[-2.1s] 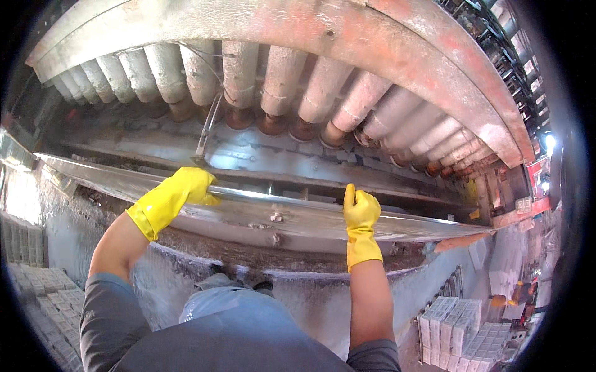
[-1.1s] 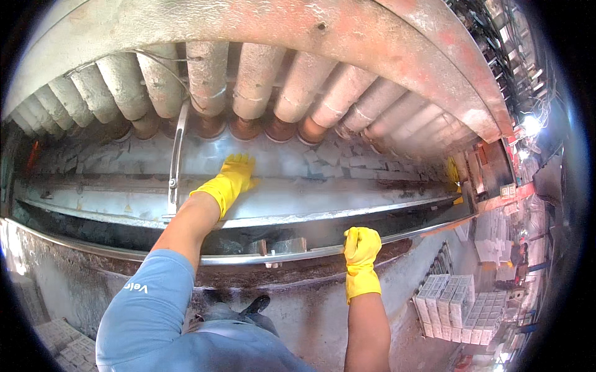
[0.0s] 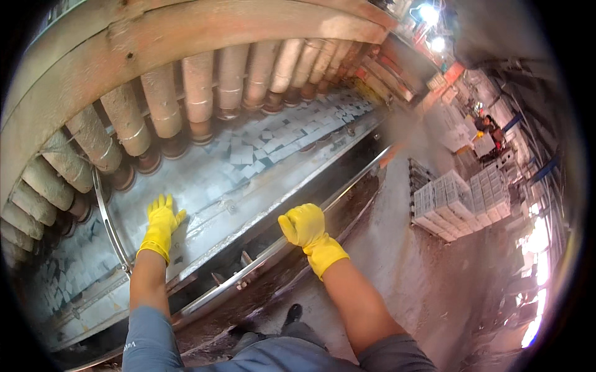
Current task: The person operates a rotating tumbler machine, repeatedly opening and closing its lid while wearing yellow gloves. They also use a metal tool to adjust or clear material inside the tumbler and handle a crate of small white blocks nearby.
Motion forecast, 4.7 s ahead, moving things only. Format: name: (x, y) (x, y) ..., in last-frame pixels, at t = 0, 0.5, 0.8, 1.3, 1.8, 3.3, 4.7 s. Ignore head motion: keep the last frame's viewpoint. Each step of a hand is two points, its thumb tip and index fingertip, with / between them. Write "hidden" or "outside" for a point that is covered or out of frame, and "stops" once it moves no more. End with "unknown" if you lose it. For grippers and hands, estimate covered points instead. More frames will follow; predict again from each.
long stainless steel machine lid: (244, 277) (241, 277) (238, 276) (251, 252) (406, 138) stops
left hand: (183, 215)/(169, 195) (260, 264)/(255, 235) (248, 252)/(241, 226) (241, 237)/(234, 211) (328, 189)/(336, 165) (382, 132)/(385, 117) (394, 129)/(398, 118)
right hand: (279, 217)/(292, 224) (267, 215)/(278, 219) (273, 220)/(275, 213) (392, 345)/(393, 344) (369, 332)/(366, 331) (442, 222)/(439, 226) (427, 172)/(425, 175)

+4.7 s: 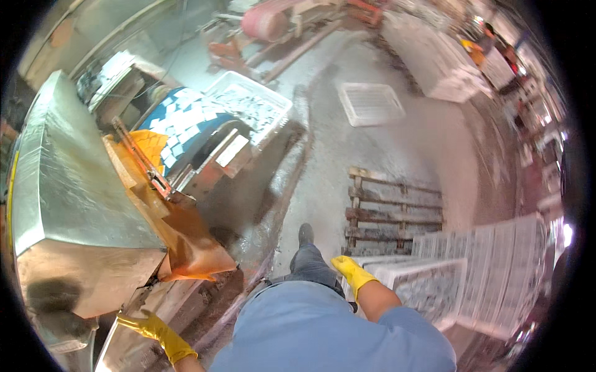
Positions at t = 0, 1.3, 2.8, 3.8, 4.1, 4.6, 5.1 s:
black handheld air blower with long nozzle: hidden (85, 98) hidden (241, 95) (236, 88) (216, 90) (207, 90)
left hand: (135, 309)/(116, 312) (137, 159)/(136, 172) (144, 161)/(134, 170) (140, 161)/(135, 173) (144, 164)/(139, 177) stops
right hand: (329, 260)/(329, 262) (333, 193)/(334, 200) (84, 76)/(78, 86) (211, 71)/(221, 79) (206, 73)/(219, 75) (187, 82)/(202, 80) (180, 83)/(194, 82)

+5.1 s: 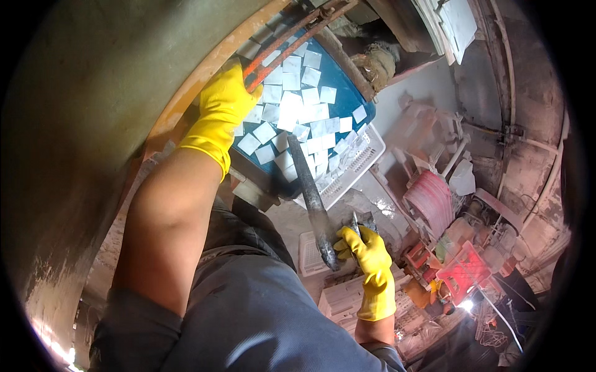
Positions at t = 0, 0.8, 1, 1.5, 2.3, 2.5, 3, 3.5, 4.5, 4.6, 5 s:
black handheld air blower with long nozzle: (328, 237) (327, 238) (325, 239) (319, 243) (302, 252) (297, 254) (279, 261) (264, 266) (256, 268) stops
left hand: (260, 87)/(238, 67) (256, 86)/(236, 63) (254, 86)/(237, 65) (253, 84)/(238, 64) (250, 81)/(235, 66) (250, 80)/(234, 66) (250, 77)/(232, 64) (254, 74)/(232, 59) (262, 70)/(242, 54) stops
right hand: (346, 231)/(343, 237) (346, 231)/(343, 236) (344, 233)/(342, 237) (338, 239)/(336, 243) (324, 252)/(318, 257) (318, 254)/(314, 258) (300, 262)/(296, 267) (281, 266)/(278, 271) (268, 279)/(265, 278) stops

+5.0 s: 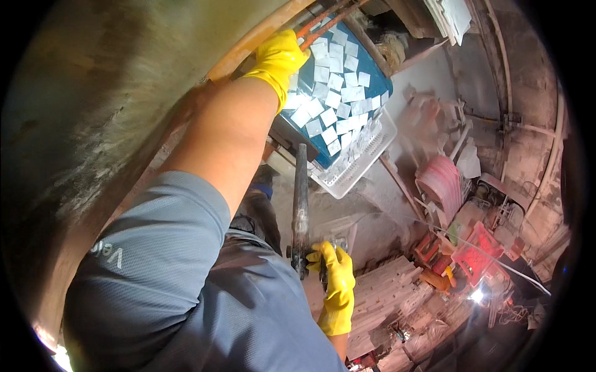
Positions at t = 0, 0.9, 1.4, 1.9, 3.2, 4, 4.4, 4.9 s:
black handheld air blower with long nozzle: (302, 242) (300, 241) (297, 239) (298, 233) (301, 217) (311, 226) (321, 216) (337, 190)
left hand: (309, 51)/(288, 38) (305, 48)/(287, 37) (305, 48)/(286, 36) (306, 46)/(284, 34) (297, 46)/(276, 32) (282, 37)/(266, 25) stops
right hand: (325, 243)/(316, 247) (323, 243)/(314, 246) (320, 242)/(312, 244) (323, 235)/(314, 238) (319, 221)/(310, 226) (321, 222)/(309, 228) (327, 213)/(316, 218) (344, 180)/(331, 190)

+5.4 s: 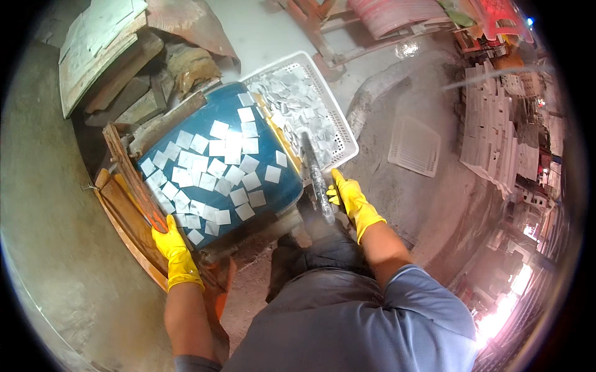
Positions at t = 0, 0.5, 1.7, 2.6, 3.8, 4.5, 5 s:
black handheld air blower with long nozzle: (324, 192) (316, 176) (224, 94) (51, 73) hidden hidden hidden
left hand: (169, 215)/(158, 218) (169, 219)/(159, 222) (178, 215)/(161, 219) (176, 217)/(161, 222) (207, 238)/(182, 234) (270, 319)/(263, 316) (243, 331)/(237, 329)
right hand: (332, 169)/(331, 185) (321, 151)/(323, 167) (265, 104)/(271, 79) (90, 64)/(95, 67) (361, 262)/(358, 260) (341, 261)/(341, 260) (226, 331)/(218, 322)

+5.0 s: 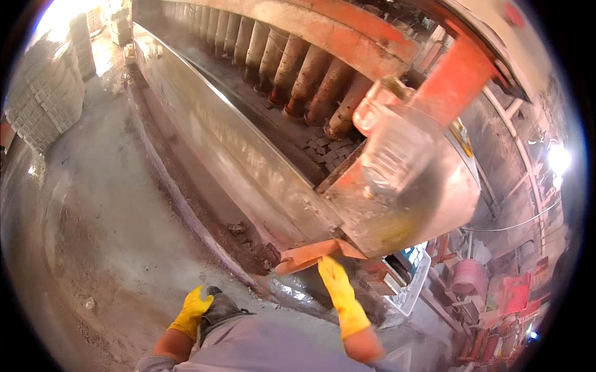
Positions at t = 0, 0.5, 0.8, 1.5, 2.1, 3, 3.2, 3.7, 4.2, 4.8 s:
long stainless steel machine lid: (200, 119) (200, 119) (200, 119) (200, 119) (200, 119) (200, 119) (200, 119) (157, 63) (153, 54) (151, 48)
left hand: (211, 297)/(200, 286) (118, 292)/(110, 292) (125, 251)/(118, 248) (94, 195)/(91, 194) (86, 138)/(84, 140) (79, 123)/(78, 126) (83, 103)/(81, 105) (91, 100)/(90, 104) (123, 50)/(124, 48) (147, 28)/(148, 27)
right hand: (322, 272)/(325, 262) (246, 133)/(259, 129) (208, 96)/(220, 97) (198, 66)/(205, 72) (194, 55)/(196, 57) (167, 36)/(170, 41) (172, 37)/(173, 45) (173, 44)/(172, 53) (166, 39)/(164, 47) (166, 33)/(163, 39)

